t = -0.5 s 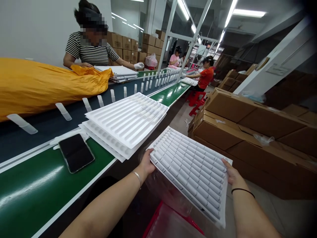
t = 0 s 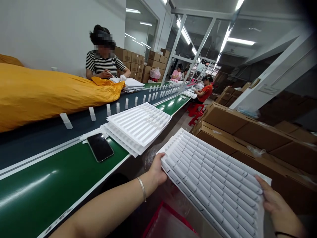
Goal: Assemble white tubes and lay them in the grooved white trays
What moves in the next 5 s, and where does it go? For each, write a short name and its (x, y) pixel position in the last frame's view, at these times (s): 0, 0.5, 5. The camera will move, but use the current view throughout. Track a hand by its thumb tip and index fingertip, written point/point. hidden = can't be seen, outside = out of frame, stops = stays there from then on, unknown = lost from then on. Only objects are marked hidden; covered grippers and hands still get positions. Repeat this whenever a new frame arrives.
stack of grooved white trays with caps: (213, 185) outside hidden
left hand: (165, 153)/(170, 155) outside unknown

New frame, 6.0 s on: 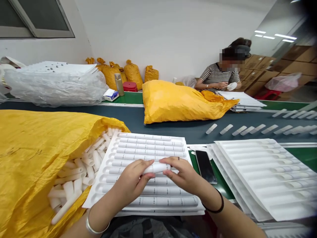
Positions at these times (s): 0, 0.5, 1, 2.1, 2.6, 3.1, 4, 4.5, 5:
white tube: (151, 169) (194, 129) (202, 135) stops
white tube: hidden hidden (71, 179) (119, 170) (144, 161) (192, 135) stops
white tube: hidden hidden hidden hidden hidden hidden (123, 166) (117, 176) (116, 182)
left hand: (155, 174)/(158, 161) (75, 180)/(81, 175) (81, 179)/(78, 173) (140, 168)/(144, 157) (129, 178)/(128, 160) (76, 195)/(71, 201) (129, 168)/(122, 160) (134, 176)/(138, 162) (139, 180)/(145, 164)
right hand: (162, 176)/(157, 165) (190, 131)/(192, 131) (182, 146)/(178, 144) (161, 161)/(157, 153) (162, 157)/(161, 152) unknown

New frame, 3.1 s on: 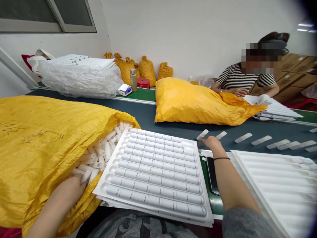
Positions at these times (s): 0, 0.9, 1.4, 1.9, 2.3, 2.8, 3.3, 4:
white tube: hidden (138, 164) (140, 177) (141, 185) (205, 135) (218, 143) stops
white tube: hidden hidden hidden hidden hidden (110, 156) (143, 163) (154, 166)
left hand: (87, 180)/(83, 184) (139, 164)/(132, 156) (143, 173)/(147, 160) (148, 179)/(154, 163) (98, 162)/(99, 157) (114, 157)/(112, 149) (140, 166)/(137, 159) (143, 172)/(149, 163)

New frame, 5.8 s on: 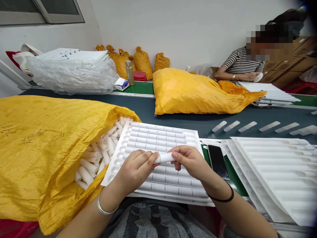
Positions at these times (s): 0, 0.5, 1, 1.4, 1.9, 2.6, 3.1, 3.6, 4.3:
white tube: (161, 157) (163, 156) (157, 160) (205, 116) (209, 125) stops
white tube: hidden hidden hidden hidden hidden (160, 159) (157, 155) (159, 166) (215, 126)
left hand: (155, 164)/(161, 155) (153, 162)/(160, 155) (161, 175)/(150, 141) (106, 151)/(109, 147) unknown
right hand: (171, 153)/(168, 157) (168, 148)/(165, 159) (168, 168)/(161, 158) (194, 123)/(194, 120) (199, 141)/(199, 144) (170, 165)/(164, 156) (174, 159)/(171, 151) (166, 167)/(164, 160) (199, 138)/(200, 140)

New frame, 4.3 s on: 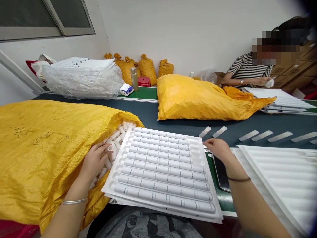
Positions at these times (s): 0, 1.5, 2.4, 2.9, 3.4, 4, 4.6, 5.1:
white tube: (110, 151) (156, 174) (156, 176) (205, 133) (211, 138) stops
white tube: hidden hidden hidden hidden (97, 169) (158, 173) (157, 168) (171, 144)
left hand: (111, 150)/(112, 146) (153, 173)/(157, 163) (154, 178)/(157, 161) (105, 164)/(106, 165) (105, 166)/(104, 159) (152, 171)/(159, 159) (147, 169)/(148, 159) (137, 162)/(133, 145)
right hand: (203, 145)/(204, 147) (175, 171)/(171, 161) (167, 169)/(164, 161) (202, 136)/(206, 137) (204, 177)/(201, 173) (170, 174)/(166, 165) (177, 168)/(174, 159) (183, 146)/(183, 141)

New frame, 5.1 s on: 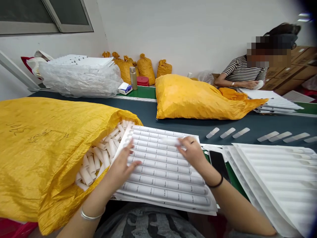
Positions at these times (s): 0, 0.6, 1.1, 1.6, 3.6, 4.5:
white tube: (169, 141) (204, 133) stops
white tube: hidden (105, 150) (130, 156) (154, 166) (208, 135) (208, 135)
white tube: hidden hidden hidden hidden (105, 156) (154, 158)
left hand: (136, 159)/(132, 143) (109, 152)/(106, 146) (127, 156)/(123, 143) (148, 173)/(149, 163) (112, 150)/(110, 150) (146, 165)/(150, 153)
right hand: (180, 144)/(181, 139) (198, 151)/(200, 154) (196, 177)/(196, 170) (173, 169)/(166, 159) (182, 138)/(182, 134) (169, 157)/(166, 151)

